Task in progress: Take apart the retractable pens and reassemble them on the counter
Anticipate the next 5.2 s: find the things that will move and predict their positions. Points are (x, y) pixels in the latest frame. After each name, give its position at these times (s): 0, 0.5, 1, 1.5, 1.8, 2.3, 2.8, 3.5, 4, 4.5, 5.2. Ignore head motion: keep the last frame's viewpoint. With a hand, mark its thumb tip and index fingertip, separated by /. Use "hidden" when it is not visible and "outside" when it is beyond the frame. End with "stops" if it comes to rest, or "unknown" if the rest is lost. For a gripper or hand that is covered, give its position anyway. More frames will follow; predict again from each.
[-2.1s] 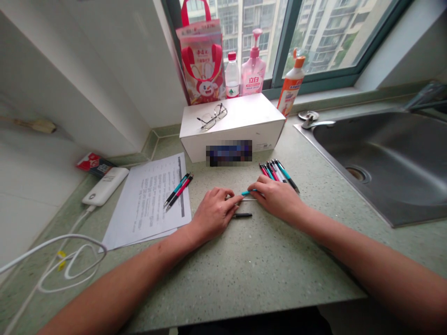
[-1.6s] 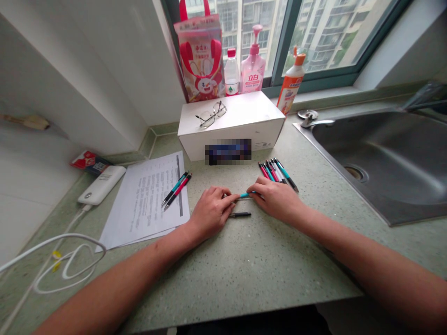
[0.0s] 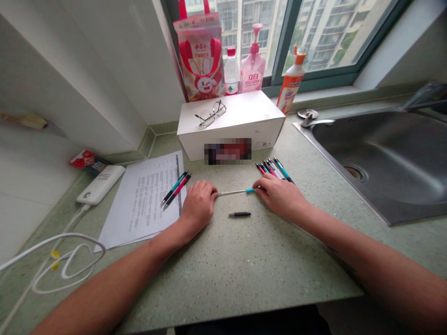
teal pen barrel: (251, 191) (251, 190) (244, 196) (251, 190) (250, 184) (250, 184) (249, 186) (241, 198) (239, 202) (239, 204) (241, 200)
white ink refill: (232, 193) (232, 193) (232, 196) (234, 188) (239, 178) (237, 184) (238, 187) hidden hidden hidden hidden
black pen grip section: (240, 214) (240, 214) (240, 214) (240, 214) (240, 215) (218, 184) (222, 187) (232, 199) (232, 202) (234, 205) (232, 200)
left hand: (214, 192)/(215, 196) (213, 193)/(214, 196) (222, 196)/(224, 199) (224, 196)/(218, 178) (239, 219)/(238, 210) (215, 188)/(214, 183) (218, 191)/(220, 188) (228, 201)/(230, 200) (229, 204)/(232, 204) (230, 206)/(233, 208) (230, 202)/(229, 201)
right hand: (257, 189)/(255, 190) (257, 188)/(257, 189) (250, 195)/(248, 196) (247, 191)/(244, 189) (251, 187)/(247, 183) (253, 186)/(246, 182) (251, 188)/(245, 185) (242, 201)/(240, 198) (242, 202)/(239, 203) (240, 206)/(239, 207) (242, 201)/(240, 202)

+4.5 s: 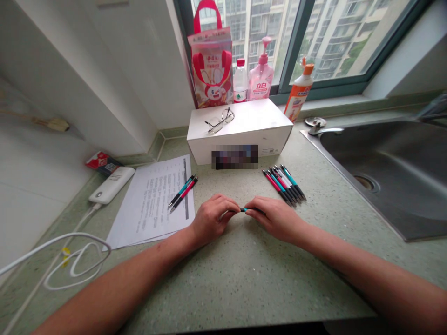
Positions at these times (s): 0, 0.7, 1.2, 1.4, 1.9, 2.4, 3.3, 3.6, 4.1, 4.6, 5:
teal pen barrel: (246, 210) (248, 206) (248, 206) (250, 205) (247, 192) (248, 190) (250, 190) (251, 189) (253, 187) (249, 197) (247, 196)
black pen grip section: (240, 210) (239, 205) (238, 205) (237, 205) (231, 193) (232, 195) (232, 195) (235, 198) (237, 194) (234, 197) (233, 196)
left hand: (237, 211)/(240, 214) (236, 208)/(235, 206) (237, 208)/(234, 206) (238, 208)/(234, 204) (227, 195)/(226, 197) (227, 197)/(229, 198) (230, 199)/(228, 195) (232, 203)/(231, 201) (230, 198)/(233, 195) stops
right hand: (247, 212)/(245, 213) (249, 207)/(246, 208) (249, 207)/(247, 208) (248, 208)/(247, 206) (257, 194)/(259, 190) (262, 189)/(261, 187) (262, 185)/(260, 188) (263, 183)/(257, 173) (266, 183)/(263, 174) (259, 192)/(256, 194) (257, 194)/(257, 202)

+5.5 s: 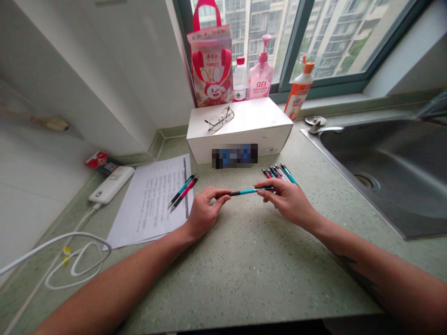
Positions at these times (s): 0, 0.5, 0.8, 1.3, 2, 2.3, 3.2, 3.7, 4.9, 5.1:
teal pen barrel: (250, 191) (249, 191) (250, 192) (253, 193) (250, 195) (254, 194) (290, 171) (289, 171) (297, 175) (297, 175)
black pen grip section: (235, 194) (234, 194) (235, 195) (238, 203) (234, 202) (238, 203) hidden hidden hidden hidden
red pen barrel: (187, 190) (187, 190) (187, 190) (187, 190) (187, 190) (187, 190) (187, 190) (194, 181) (248, 198) (249, 198)
left hand: (228, 197)/(231, 194) (229, 198)/(230, 195) (230, 200)/(231, 198) (236, 208)/(238, 205) (232, 207)/(235, 205) (236, 209)/(237, 206) (227, 199)/(230, 197) (193, 185)/(189, 190) (231, 201)/(230, 205) (231, 199)/(228, 211)
right hand: (258, 192)/(254, 189) (259, 188)/(257, 191) (258, 187)/(259, 194) (262, 184)/(257, 170) (260, 187)/(252, 175) (256, 192)/(251, 173) (295, 174)/(293, 172) (295, 174)/(295, 173) (254, 198)/(251, 201) (253, 201)/(251, 197)

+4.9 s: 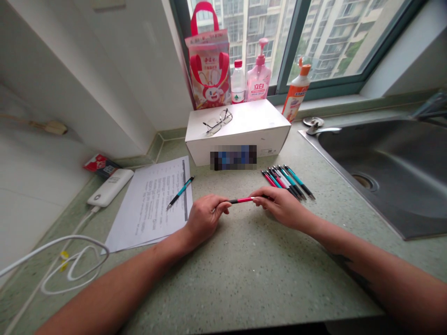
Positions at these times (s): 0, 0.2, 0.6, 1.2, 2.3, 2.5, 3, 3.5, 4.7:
red pen barrel: (246, 200) (247, 200) (247, 201) (249, 204) (257, 192) (247, 205) (258, 199) (251, 197) (246, 201)
black pen grip section: (233, 201) (234, 202) (234, 202) (236, 204) (222, 199) (226, 203) (224, 200) stops
white ink refill: hidden hidden hidden hidden (236, 195) (238, 200) (237, 199) (235, 197) (247, 193)
left hand: (230, 203)/(229, 208) (229, 201)/(227, 213) (230, 202)/(228, 210) (231, 203)/(229, 210) (226, 200)/(226, 199) (229, 203)/(229, 202) (227, 202)/(227, 201) (225, 201)/(226, 200) (226, 200)/(226, 192)
right hand: (253, 200)/(250, 202) (252, 202)/(249, 199) (250, 203)/(249, 201) (249, 205)/(246, 200) (263, 193)/(255, 195) (256, 203)/(248, 209) (264, 199)/(258, 203) (255, 198)/(249, 197) (261, 190)/(258, 194)

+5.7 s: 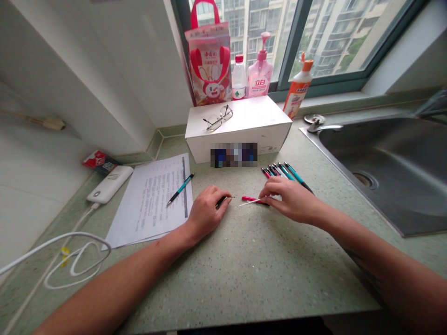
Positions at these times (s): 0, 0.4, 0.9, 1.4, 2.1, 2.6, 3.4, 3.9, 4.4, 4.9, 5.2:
black pen grip section: (221, 200) (224, 203) (237, 212) (241, 201) (245, 203) (242, 206) (247, 219) (249, 213) (248, 208) (246, 208) (241, 209)
white ink refill: (249, 202) (244, 213) (243, 214) stops
left hand: (229, 200)/(230, 199) (231, 202)/(236, 198) (241, 216)/(241, 211) (233, 203)/(232, 204) (235, 207)/(233, 206) (236, 209)/(235, 209) (230, 209)/(232, 211) (233, 205)/(235, 206) (238, 210)/(239, 211) stops
right hand: (262, 198)/(261, 203) (259, 210)/(258, 212) (246, 215)/(247, 214) (250, 203)/(252, 208) (246, 209)/(247, 204) (246, 209)/(244, 208) (249, 224)/(245, 223) (251, 215)/(247, 214) (249, 208)/(248, 209) (244, 215)/(241, 204) (245, 212)/(243, 210)

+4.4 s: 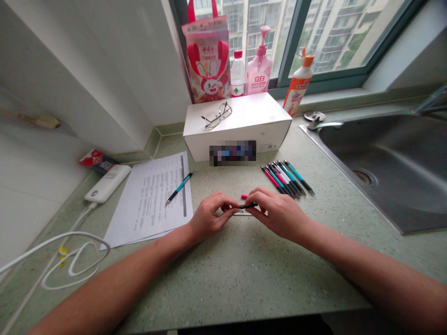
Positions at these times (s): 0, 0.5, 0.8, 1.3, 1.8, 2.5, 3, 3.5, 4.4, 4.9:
black pen grip section: (247, 207) (245, 207) (241, 207) (245, 206) (241, 206) (241, 206) (249, 222) stops
white ink refill: (242, 215) (242, 215) (242, 215) (242, 215) (242, 215) (242, 215) (247, 215) (250, 212) (245, 211) (254, 210)
left hand: (237, 209)/(238, 209) (236, 208)/(238, 209) (237, 210)/(239, 209) (236, 208)/(238, 207) (236, 209)/(238, 206) (237, 209)/(238, 207) (243, 224)/(242, 220) (237, 210)/(235, 210) (238, 210)/(237, 210) (243, 210)/(249, 199)
right hand: (248, 207)/(247, 207) (243, 214)/(241, 202) (244, 210)/(243, 209) (245, 212)/(245, 203) (247, 207)/(245, 208) (246, 209)/(245, 208) (254, 212)/(256, 216) (261, 207)/(265, 212) (253, 208)/(256, 212) (258, 196)/(259, 198)

